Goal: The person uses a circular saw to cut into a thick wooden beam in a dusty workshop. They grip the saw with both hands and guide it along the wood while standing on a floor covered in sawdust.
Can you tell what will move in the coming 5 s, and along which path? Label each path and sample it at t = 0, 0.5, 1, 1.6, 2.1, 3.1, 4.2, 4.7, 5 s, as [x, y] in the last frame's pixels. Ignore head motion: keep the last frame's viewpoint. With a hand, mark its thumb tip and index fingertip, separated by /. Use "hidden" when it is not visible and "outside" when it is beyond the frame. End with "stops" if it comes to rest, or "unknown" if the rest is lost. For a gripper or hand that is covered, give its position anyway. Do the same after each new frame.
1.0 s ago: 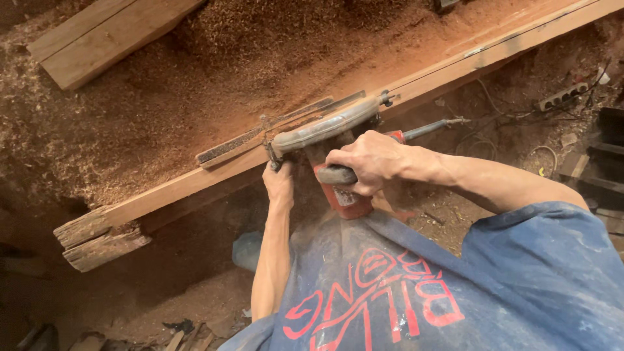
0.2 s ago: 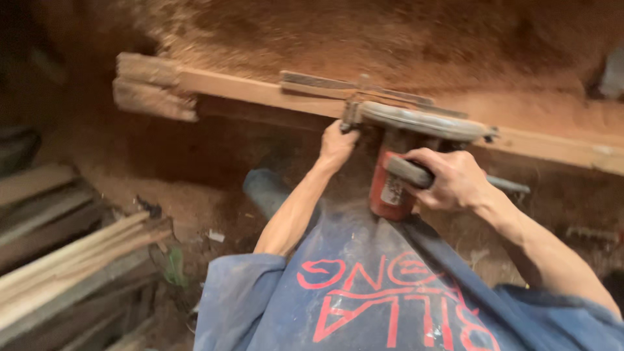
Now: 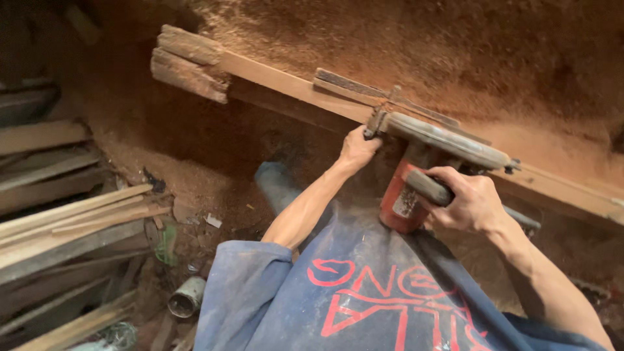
red and grey circular saw: [427, 158] [416, 152] [406, 147] [394, 141] [384, 137] [365, 131] [351, 124] [349, 116] [347, 122]
left hand: [378, 139]/[376, 134] [371, 133]/[359, 126] [364, 128]/[326, 111] [353, 123]/[323, 106] [344, 118]/[316, 102] [318, 115]/[294, 95] [313, 116]/[311, 112] [319, 112]/[319, 110] [318, 111]/[320, 109]
right hand: [424, 203]/[427, 172] [407, 191]/[412, 165] [397, 184]/[401, 160] [382, 179]/[385, 153] [370, 172]/[374, 146] [348, 162]/[351, 132] [330, 160]/[335, 130] [328, 153]/[332, 126] [328, 155]/[331, 130]

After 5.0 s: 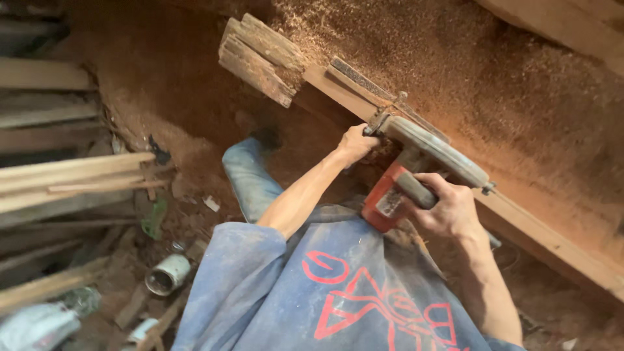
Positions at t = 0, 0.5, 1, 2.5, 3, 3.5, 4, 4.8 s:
red and grey circular saw: [415, 166] [407, 159] [398, 152] [360, 129] [349, 121] [337, 113] [327, 104] [295, 81]
left hand: [378, 142]/[378, 139] [369, 137]/[368, 131] [360, 131]/[359, 128] [321, 110]/[327, 106] [317, 98]/[320, 98] [303, 93]/[309, 91] [291, 85]/[295, 86] [261, 65]/[269, 61]
right hand: [405, 201]/[413, 178] [396, 196]/[400, 170] [383, 189]/[388, 162] [343, 168]/[345, 132] [331, 160]/[330, 121] [316, 149]/[319, 116] [299, 135]/[310, 118] [258, 111]/[275, 98]

